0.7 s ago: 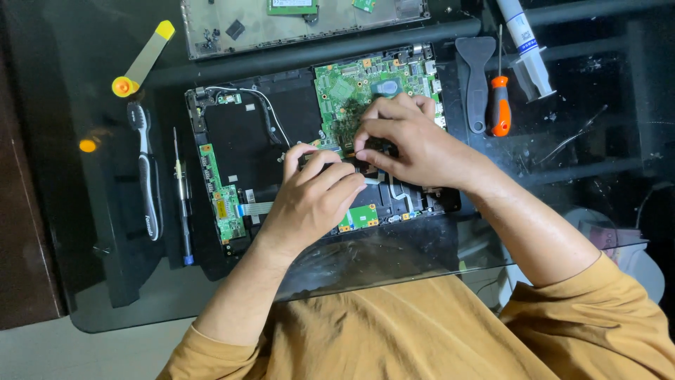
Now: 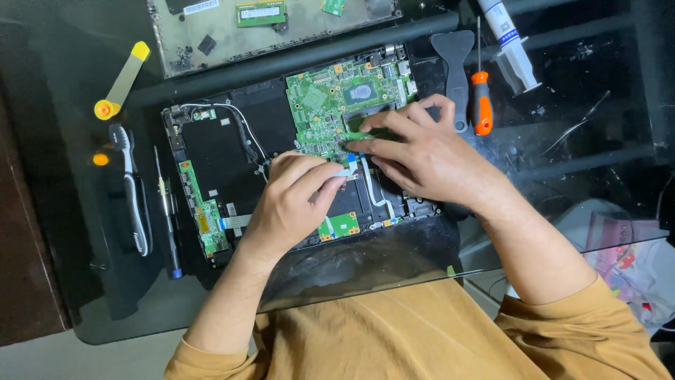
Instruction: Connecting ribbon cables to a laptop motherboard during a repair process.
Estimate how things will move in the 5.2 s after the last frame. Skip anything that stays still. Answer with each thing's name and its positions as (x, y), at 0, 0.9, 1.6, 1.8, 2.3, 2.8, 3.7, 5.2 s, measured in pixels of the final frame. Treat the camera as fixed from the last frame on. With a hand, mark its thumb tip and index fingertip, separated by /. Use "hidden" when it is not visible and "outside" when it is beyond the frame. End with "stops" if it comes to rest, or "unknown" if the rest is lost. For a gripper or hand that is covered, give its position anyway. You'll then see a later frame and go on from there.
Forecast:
white ribbon cable with blue tip: (345, 171) (334, 204) (304, 200) (304, 195) (335, 179) (332, 179) (325, 179) (319, 187)
left hand: (343, 179)/(345, 170) (335, 207)/(334, 209) (322, 179)/(327, 174) (323, 184)/(326, 171) (323, 170)/(322, 172) (327, 163)/(325, 165) (319, 169)/(314, 168) (328, 176)/(326, 183)
right hand: (374, 156)/(359, 149) (337, 174)/(349, 171) (334, 173)/(344, 173) (339, 177)/(349, 179) (362, 159)/(362, 156) (348, 178)/(354, 178) (338, 194)/(348, 181) (340, 169)/(346, 172)

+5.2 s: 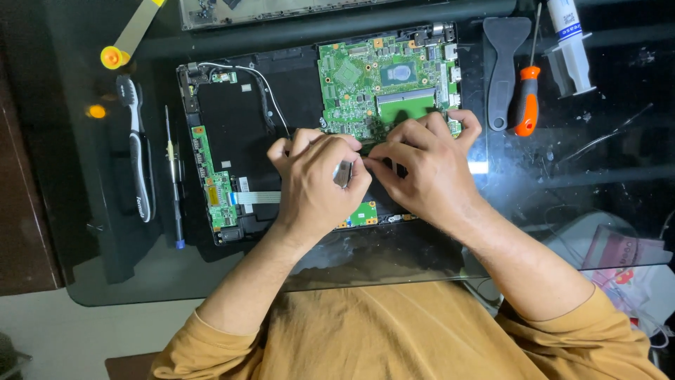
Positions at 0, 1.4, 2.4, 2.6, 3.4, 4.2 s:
left hand: (355, 161)/(353, 168) (338, 151)/(355, 150) (352, 149)/(352, 150) (350, 145)/(345, 145) (339, 146)/(342, 147) (337, 147)/(346, 145)

